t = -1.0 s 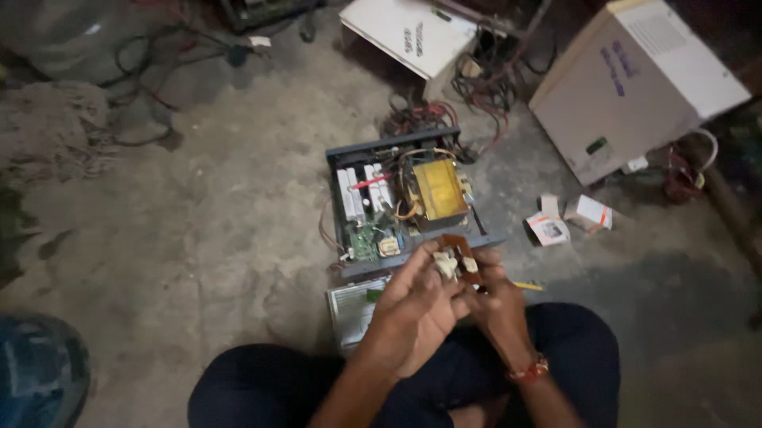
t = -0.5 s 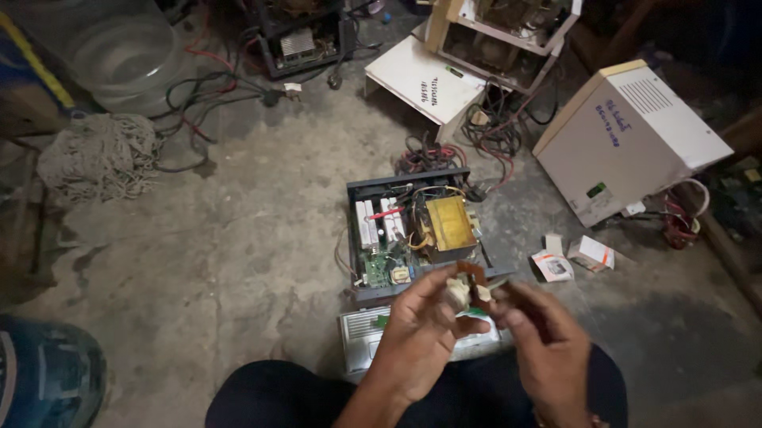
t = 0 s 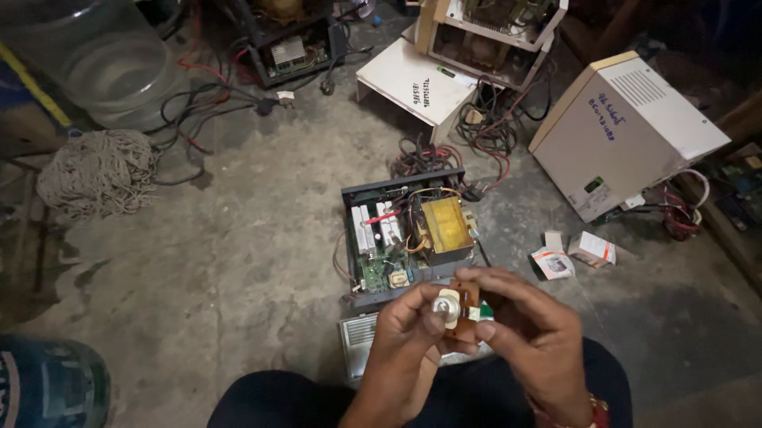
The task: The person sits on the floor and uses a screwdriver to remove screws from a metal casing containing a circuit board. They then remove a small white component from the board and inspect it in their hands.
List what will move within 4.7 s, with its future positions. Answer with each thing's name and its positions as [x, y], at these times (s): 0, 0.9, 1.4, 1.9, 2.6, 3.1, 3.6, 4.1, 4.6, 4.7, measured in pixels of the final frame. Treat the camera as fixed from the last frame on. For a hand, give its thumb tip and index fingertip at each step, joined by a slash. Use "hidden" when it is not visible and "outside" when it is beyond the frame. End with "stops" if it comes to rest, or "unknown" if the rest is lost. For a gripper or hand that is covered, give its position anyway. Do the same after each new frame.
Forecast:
small brown circuit board with white component: [460, 313] [454, 305] [454, 305] [458, 292] [475, 302] stops
left hand: [434, 313]/[457, 300] [418, 291]/[456, 294] [416, 286]/[457, 291] [465, 310]/[449, 277] [468, 327]/[460, 282] [468, 326]/[458, 285] [468, 325]/[456, 286] [468, 325]/[456, 280] [464, 322]/[452, 273] [462, 320]/[449, 272]
right hand: [482, 330]/[480, 282] [472, 312]/[477, 283] [472, 314]/[479, 287] [482, 310]/[479, 274] [486, 329]/[491, 281] [481, 327]/[489, 284] stops

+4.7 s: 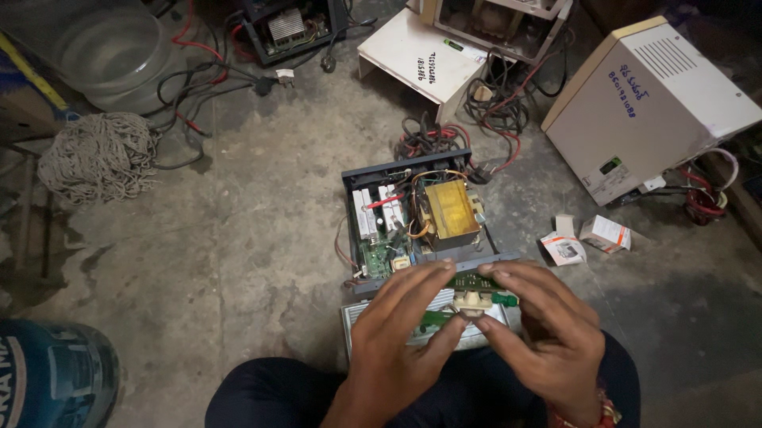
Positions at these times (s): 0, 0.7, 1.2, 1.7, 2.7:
small brown circuit board with white component: [474, 295] [467, 293] [459, 293] [467, 298] [464, 296]
left hand: [462, 317]/[447, 266] [469, 323]/[455, 268] [455, 313]/[445, 267] [456, 326]/[447, 284] [456, 325]/[449, 277]
right hand: [480, 321]/[494, 269] [477, 314]/[486, 266] [464, 324]/[475, 268] [474, 328]/[483, 281] [472, 326]/[482, 273]

